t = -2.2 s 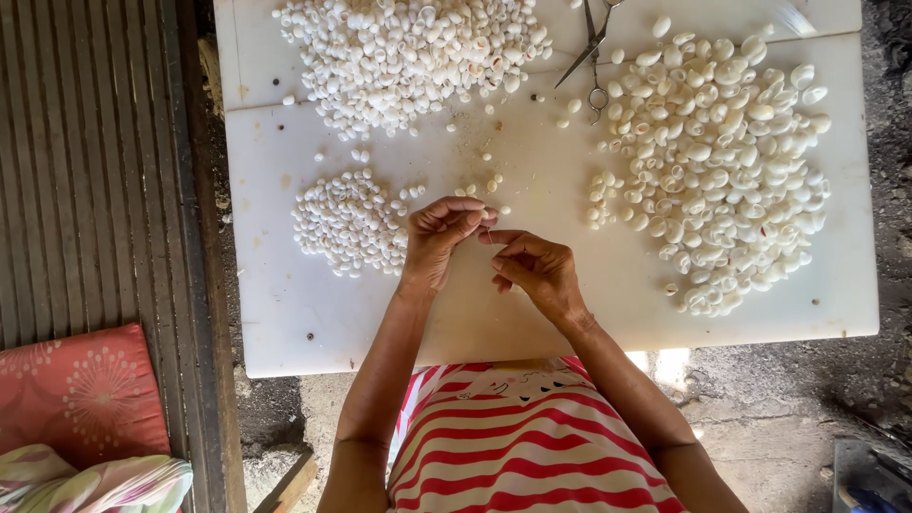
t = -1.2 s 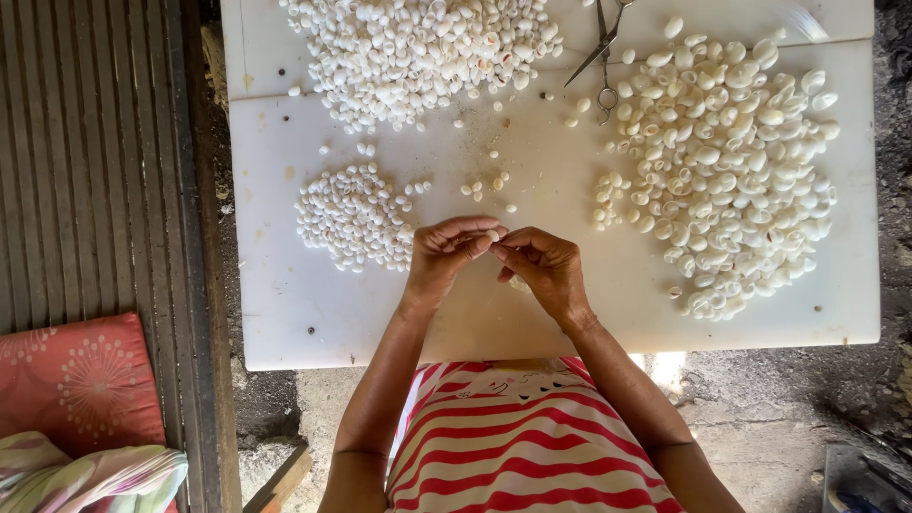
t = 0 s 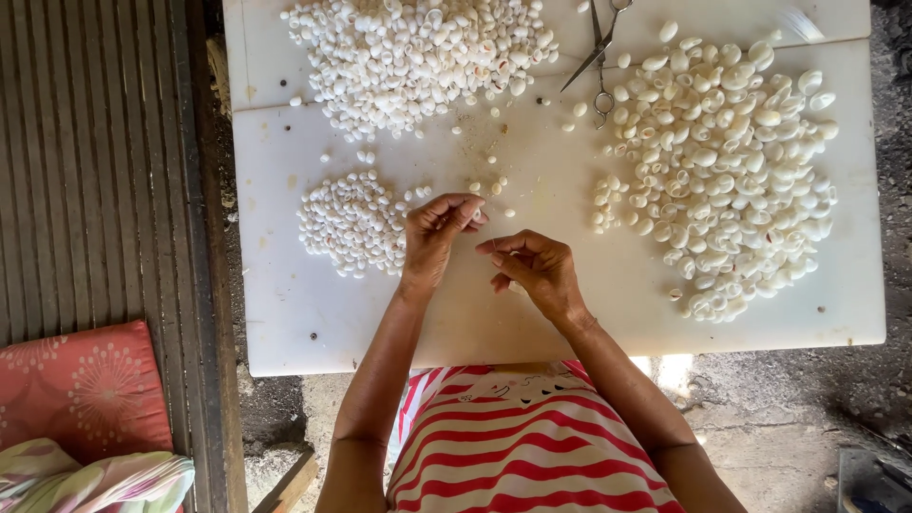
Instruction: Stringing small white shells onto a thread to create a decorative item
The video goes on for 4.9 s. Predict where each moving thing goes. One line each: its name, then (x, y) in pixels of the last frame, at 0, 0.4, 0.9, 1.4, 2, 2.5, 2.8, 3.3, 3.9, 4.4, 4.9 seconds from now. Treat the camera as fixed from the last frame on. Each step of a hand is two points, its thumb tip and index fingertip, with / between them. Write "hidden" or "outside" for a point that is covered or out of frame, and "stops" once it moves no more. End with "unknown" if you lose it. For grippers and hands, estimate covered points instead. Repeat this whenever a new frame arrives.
small white shell: (477, 215) (484, 220) (496, 238) hidden hidden hidden hidden hidden hidden hidden hidden
small white shell: hidden hidden hidden hidden (495, 201) (496, 220) (498, 234) hidden hidden hidden hidden
left hand: (473, 205)/(479, 201) (481, 219)/(481, 196) (495, 243)/(499, 228) (490, 195)/(470, 182) (490, 195)/(490, 189) (493, 213)/(494, 193) (499, 229)/(504, 217) (452, 249)/(445, 221) (483, 210)/(473, 158) (444, 230)/(446, 228) (457, 226)/(453, 222)
right hand: (495, 257)/(497, 257) (495, 258)/(498, 257) (497, 251)/(498, 246) (503, 256)/(504, 254) (505, 250)/(505, 250) (502, 252)/(501, 248) (499, 250)/(499, 245) (498, 275)/(497, 268) (527, 246)/(525, 245) (509, 257)/(510, 258) (496, 257)/(498, 257)

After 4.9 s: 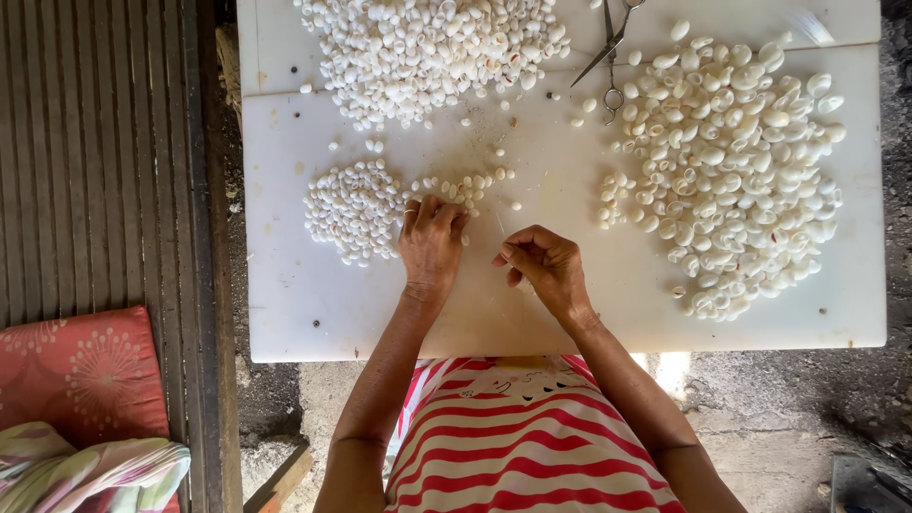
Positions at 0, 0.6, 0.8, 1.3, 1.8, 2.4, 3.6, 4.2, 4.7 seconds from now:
small white shell: hidden (477, 223) (476, 226) (475, 227) (482, 234) (485, 241) hidden hidden hidden
small white shell: hidden hidden hidden hidden hidden hidden (466, 242) (474, 254) (474, 259)
left hand: (464, 220)/(460, 216) (470, 213)/(479, 212) (468, 214)/(479, 216) (469, 215)/(479, 221) (478, 222)/(485, 227) (484, 230)/(487, 228) (461, 238)/(462, 223) (470, 250)/(476, 224) (467, 252)/(475, 226)
right hand: (502, 250)/(505, 250) (494, 265)/(495, 266) (496, 267)/(496, 269) (494, 268)/(496, 268) (492, 260)/(492, 260) (491, 256)/(492, 253) (479, 283)/(483, 279) stops

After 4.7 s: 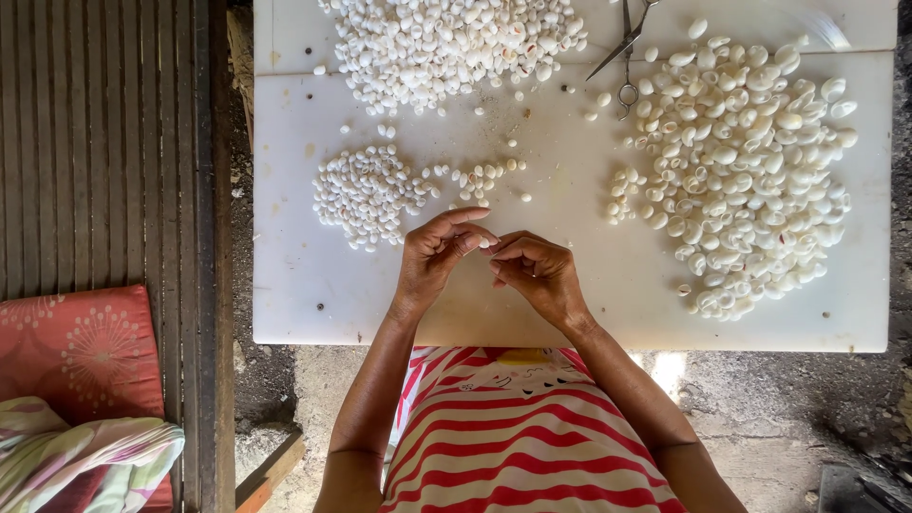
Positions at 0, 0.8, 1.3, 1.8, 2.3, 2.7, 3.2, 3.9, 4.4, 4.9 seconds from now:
thread strung with white shells: hidden (521, 267) (525, 261) hidden hidden hidden hidden (514, 292) (506, 287) (502, 287)
left hand: (478, 236)/(487, 211) (480, 211)/(488, 208) (476, 234)/(470, 229) (473, 230)/(477, 220) (485, 237)/(486, 228) (490, 212)/(495, 211) (460, 226)/(450, 218) (474, 218)/(480, 210) (471, 219)/(480, 210) (466, 219)/(475, 209)
right hand: (491, 268)/(493, 261) (509, 247)/(509, 237) (521, 244)/(523, 236) (493, 266)/(497, 259) (494, 257)/(497, 251) (496, 244)/(497, 238) (503, 256)/(502, 254) (493, 261)/(493, 258) stops

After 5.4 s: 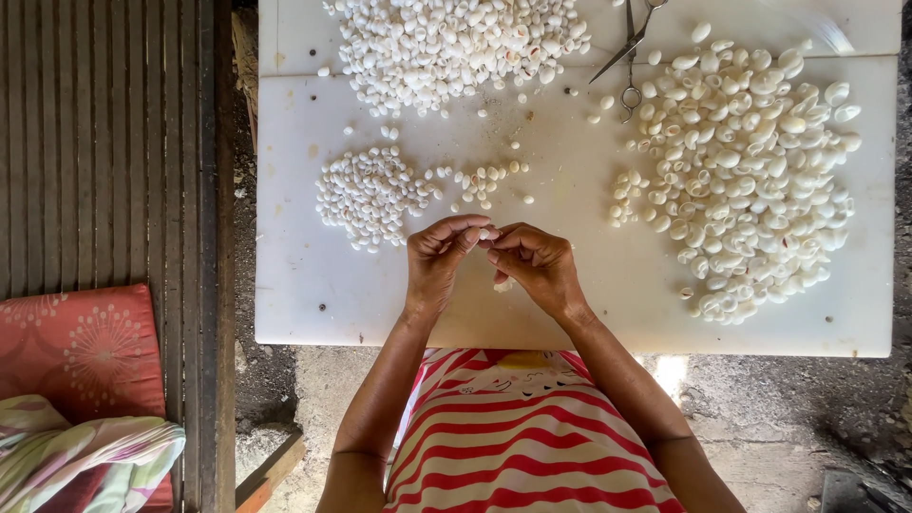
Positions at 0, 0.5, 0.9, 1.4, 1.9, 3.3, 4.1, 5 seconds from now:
thread strung with white shells: (503, 285) (501, 287) (500, 292) (536, 262) (559, 271) (605, 269) stops
small white shell: hidden hidden hidden hidden hidden (480, 229) (481, 234) (491, 249)
left hand: (480, 229)/(487, 218) (483, 239)/(490, 224) (479, 252)/(481, 249) (454, 220)/(447, 211) (457, 208)/(450, 209) (474, 229)/(473, 208) (475, 234)/(475, 212) (482, 243)/(484, 236)
right hand: (490, 258)/(492, 253) (494, 265)/(494, 260) (485, 280)/(485, 253) (555, 260)/(556, 254) (628, 238)/(625, 236) (490, 261)/(488, 257) (487, 259)/(485, 256) (493, 262)/(491, 256)

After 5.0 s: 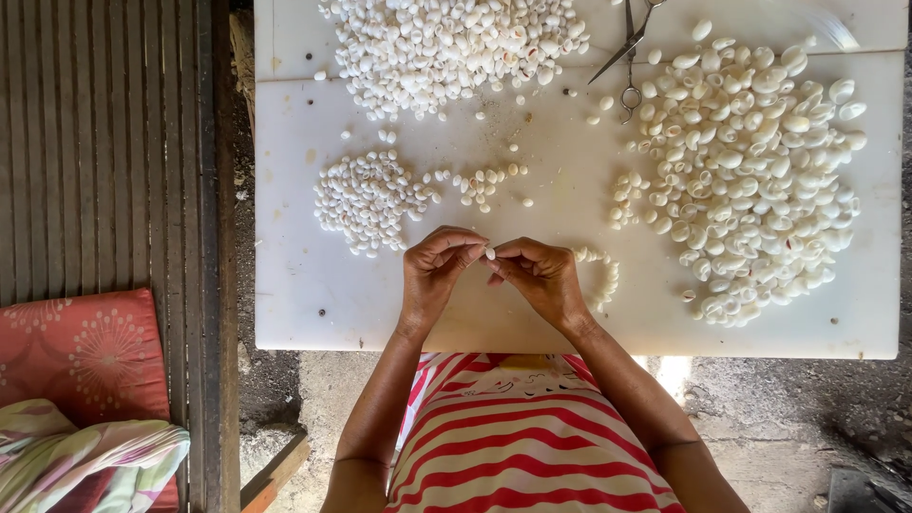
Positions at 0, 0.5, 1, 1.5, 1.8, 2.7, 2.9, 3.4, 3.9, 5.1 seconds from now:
small white shell: hidden hidden hidden hidden hidden (486, 206) (485, 206) (488, 217) (492, 229) hidden
left hand: (481, 247)/(483, 239) (461, 205)/(457, 199) (473, 207)/(468, 203) (487, 222)/(490, 217) (490, 227)/(493, 225) (460, 204)/(464, 197) (479, 214)/(481, 201) (488, 213)/(480, 204) (491, 223)/(492, 217) (475, 207)/(475, 198)
right hand: (493, 266)/(490, 259) (501, 260)/(495, 252) (510, 259)/(511, 256) (498, 267)/(501, 263) (499, 264)/(501, 259) (518, 252)/(513, 241) (517, 251)/(514, 244) (517, 250)/(517, 247) (499, 265)/(499, 262) (504, 258)/(502, 252)

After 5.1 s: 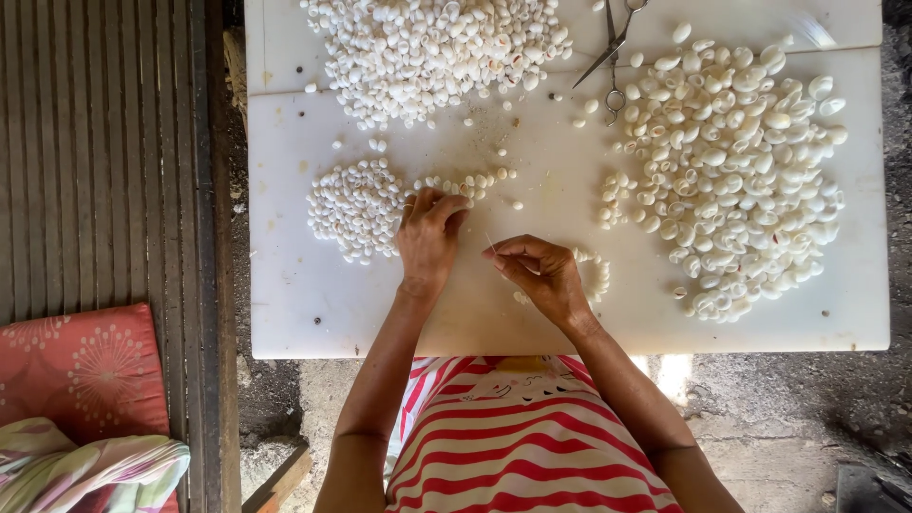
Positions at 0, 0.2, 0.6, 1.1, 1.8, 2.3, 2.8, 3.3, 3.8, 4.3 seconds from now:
small white shell: hidden hidden (480, 218) (484, 231) (481, 262) hidden hidden hidden hidden hidden
left hand: (465, 213)/(464, 204) (471, 211)/(467, 202) (475, 211)/(478, 207) (475, 228)/(471, 198) (471, 250)/(469, 247) (436, 185)/(444, 178) (442, 195)/(438, 193) (459, 187)/(459, 189) (470, 196)/(467, 192) (476, 220)/(483, 212)
right hand: (494, 262)/(492, 257) (502, 257)/(500, 249) (497, 255)/(496, 253) (489, 260)/(489, 255) (477, 279)/(481, 249) (497, 257)/(494, 251) (501, 248)/(500, 247) (505, 248)/(505, 248) (506, 248)/(507, 247) (494, 258)/(494, 256)

